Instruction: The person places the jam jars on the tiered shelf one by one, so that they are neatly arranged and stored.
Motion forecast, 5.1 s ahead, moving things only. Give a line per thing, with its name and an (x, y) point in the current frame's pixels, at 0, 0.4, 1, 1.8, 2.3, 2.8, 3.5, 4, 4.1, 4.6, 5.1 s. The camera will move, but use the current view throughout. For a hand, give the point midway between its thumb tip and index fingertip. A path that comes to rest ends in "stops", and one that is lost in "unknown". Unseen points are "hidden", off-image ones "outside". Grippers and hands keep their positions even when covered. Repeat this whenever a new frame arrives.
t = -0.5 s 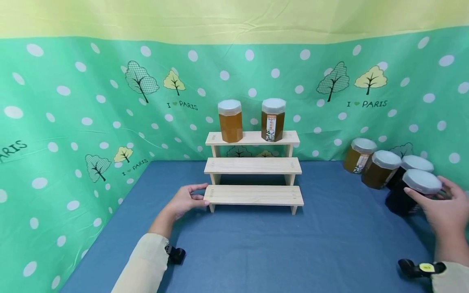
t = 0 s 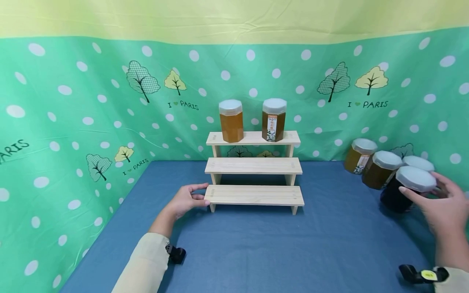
dark jam jar with pale lid: (407, 190) (400, 187) (384, 186) (362, 181) (344, 176) (328, 170) (305, 164) (288, 159) (284, 159) (263, 158) (248, 156)
right hand: (421, 181) (413, 177) (396, 175) (371, 171) (353, 163) (335, 157) (308, 150) (290, 146) (286, 146) (263, 145) (246, 144)

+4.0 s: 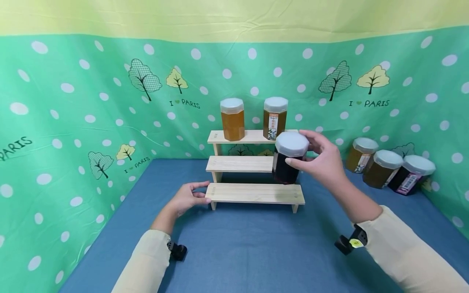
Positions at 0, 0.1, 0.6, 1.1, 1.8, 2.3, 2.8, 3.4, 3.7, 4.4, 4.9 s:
dark jam jar with pale lid: (289, 158) (285, 158) (264, 156) (250, 154) (243, 152) (241, 149) (240, 149) (233, 149) stops
right hand: (291, 144) (287, 145) (264, 143) (247, 142) (240, 140) (240, 137) (239, 138) (232, 138) (234, 139) (245, 148) (261, 156)

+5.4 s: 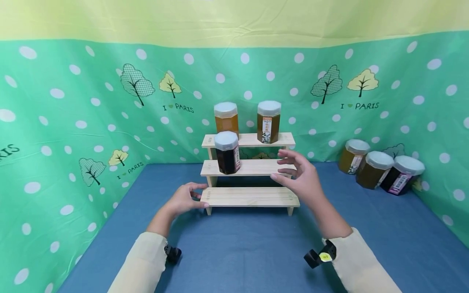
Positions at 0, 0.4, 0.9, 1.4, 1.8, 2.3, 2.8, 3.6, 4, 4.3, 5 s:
right hand: (274, 164) (290, 167) (308, 168) (331, 171) (350, 171) (372, 169) (396, 168) (415, 173) (417, 171) (416, 169) (414, 168)

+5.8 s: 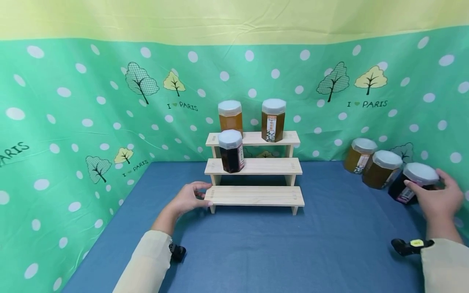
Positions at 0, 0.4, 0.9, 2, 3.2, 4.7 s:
dark jam jar with pink label: (412, 184) (411, 185) (408, 184) (388, 181) (355, 180) (308, 162)
right hand: (428, 176) (428, 178) (424, 177) (401, 170) (365, 171) (313, 151)

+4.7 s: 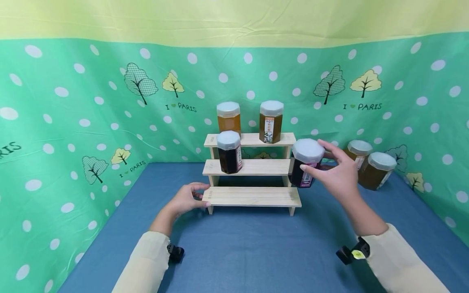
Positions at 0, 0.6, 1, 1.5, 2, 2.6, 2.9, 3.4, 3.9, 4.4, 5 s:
dark jam jar with pink label: (305, 163) (285, 158) (275, 152) stops
right hand: (310, 152) (286, 146) (275, 142) (273, 141) (281, 143) (292, 153) (301, 157) (320, 160) (346, 161) (369, 157) (387, 156)

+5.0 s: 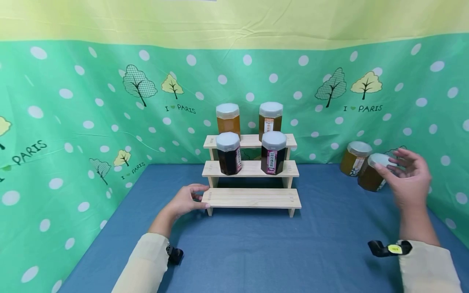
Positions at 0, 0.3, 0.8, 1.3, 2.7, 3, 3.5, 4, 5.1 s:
amber jam jar with pale lid: (376, 173) (376, 173) (376, 173) (377, 173) (374, 177) (370, 177) (362, 179) (355, 179) (339, 184)
right hand: (388, 158) (391, 160) (390, 163) (388, 161) (384, 165) (380, 164) (370, 166) (362, 167) (347, 171)

